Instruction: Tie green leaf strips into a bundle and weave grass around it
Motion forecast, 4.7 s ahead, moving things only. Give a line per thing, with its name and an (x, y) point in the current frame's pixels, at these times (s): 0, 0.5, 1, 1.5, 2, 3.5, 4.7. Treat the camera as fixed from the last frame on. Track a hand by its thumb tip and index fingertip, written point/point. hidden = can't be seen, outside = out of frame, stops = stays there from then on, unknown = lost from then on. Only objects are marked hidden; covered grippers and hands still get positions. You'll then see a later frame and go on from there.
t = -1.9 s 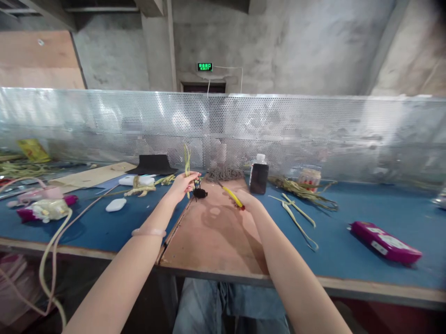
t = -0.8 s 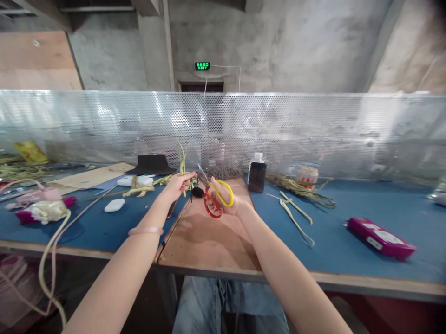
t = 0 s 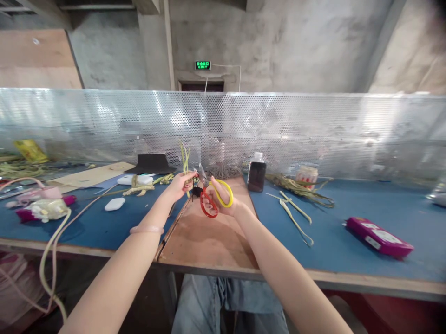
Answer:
right hand: (213, 175)/(213, 193) (213, 177)/(212, 197) (211, 177)/(209, 196) (210, 177)/(204, 195) (211, 177)/(206, 196) (208, 178)/(204, 197) (220, 196)/(223, 194)

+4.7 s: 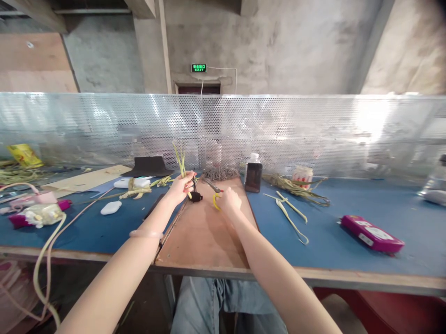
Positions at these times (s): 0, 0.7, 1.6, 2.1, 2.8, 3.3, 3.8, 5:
red and yellow handled scissors: (217, 194) (221, 204) stops
bundle of green leaf strips: (183, 172) (197, 178) (206, 179) stops
short piece of black cord: (194, 183) (204, 198) (212, 193) (212, 191) (215, 191) (213, 190) (220, 188) (214, 190)
left hand: (195, 175)/(193, 176) (207, 182)/(205, 184) (208, 180)/(211, 183) unknown
right hand: (217, 198)/(221, 196) (204, 186)/(204, 190) (214, 179)/(213, 183) (215, 179)/(215, 182) (217, 177)/(218, 181) (216, 178)/(216, 180) (221, 176)/(220, 180) (213, 176)/(212, 181)

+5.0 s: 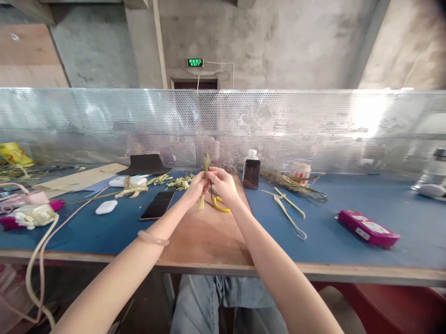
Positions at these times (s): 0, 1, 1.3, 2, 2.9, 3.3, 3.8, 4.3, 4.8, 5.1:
short piece of black cord: (211, 187) (211, 183) (214, 184) (215, 185) (211, 183) (218, 181) (213, 185) (214, 182) (211, 176) (211, 176)
right hand: (210, 173)/(210, 178) (215, 171)/(211, 175) (216, 171)/(213, 175) (212, 172)/(209, 175) (212, 172)/(210, 174) (220, 168)/(217, 170) (214, 171)/(210, 172) (218, 170)/(214, 171) (214, 174)/(211, 174) (212, 175)/(210, 176)

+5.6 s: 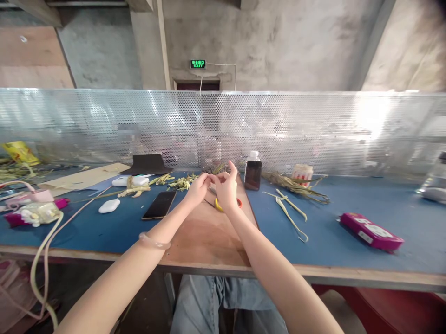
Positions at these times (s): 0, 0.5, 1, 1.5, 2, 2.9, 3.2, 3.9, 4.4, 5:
bundle of green leaf strips: (211, 176) (207, 180) (205, 181) (206, 181) (206, 181) (203, 181) (203, 181) (206, 178) stops
short piece of black cord: (211, 180) (210, 184) (207, 184) (209, 183) (208, 185) (211, 191) (212, 191) (214, 188) (210, 181) (210, 179)
left hand: (211, 178)/(212, 184) (210, 177)/(208, 184) (206, 176)/(202, 184) (209, 177)/(209, 185) (206, 173)/(205, 188) (206, 172)/(200, 187) (206, 172)/(199, 188) (208, 175)/(206, 181) (208, 175)/(206, 181) (210, 176)/(209, 178)
right hand: (214, 177)/(227, 161) (211, 173)/(214, 167) (208, 175)/(208, 175) (210, 175)/(211, 177) (208, 176)/(212, 180) (207, 180)/(203, 172) (208, 180)/(205, 180) (212, 176)/(209, 178) stops

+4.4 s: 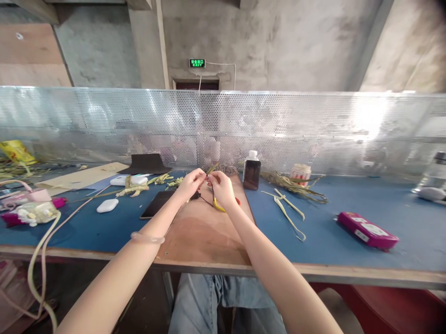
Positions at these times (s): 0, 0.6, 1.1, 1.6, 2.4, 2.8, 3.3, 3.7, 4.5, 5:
bundle of green leaf strips: (206, 177) (207, 176) (205, 175) (204, 175) (202, 176) (204, 179) (206, 184) (198, 189) stops
short piece of black cord: (208, 180) (209, 179) (207, 182) (206, 181) (205, 182) (207, 186) (210, 189) (209, 194) (206, 188) (207, 186)
right hand: (210, 176)/(208, 178) (213, 174)/(210, 177) (214, 173)/(210, 177) (213, 174)/(210, 176) (212, 178)/(208, 178) (213, 182)/(209, 182) (218, 183)/(213, 184) (217, 181)/(214, 185) (211, 182)/(209, 186) (212, 182)/(210, 184)

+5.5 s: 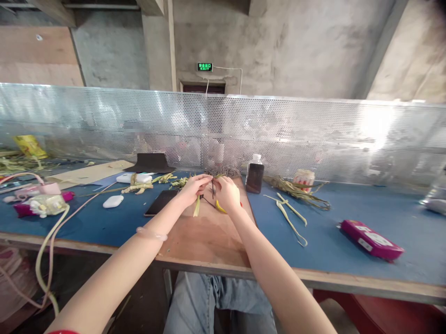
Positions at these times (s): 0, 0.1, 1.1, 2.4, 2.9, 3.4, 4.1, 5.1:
bundle of green leaf strips: (204, 187) (204, 187) (199, 187) (198, 196) (197, 196) (203, 189) (200, 194) (187, 207)
short piece of black cord: (213, 187) (213, 187) (210, 182) (218, 192) (214, 191) (209, 182) (216, 185) (211, 200)
left hand: (212, 179)/(212, 180) (212, 179)/(212, 180) (208, 176)/(206, 178) (216, 196)/(216, 197) (215, 193)/(214, 194) (211, 178)/(210, 180) (213, 186)/(213, 185) (213, 202)/(211, 206)
right hand: (216, 182)/(212, 184) (217, 182)/(213, 182) (216, 182)/(212, 189) (221, 183)/(219, 188) (217, 187)/(216, 190) (211, 189)/(211, 194) (221, 185)/(218, 191) (215, 194)/(214, 201)

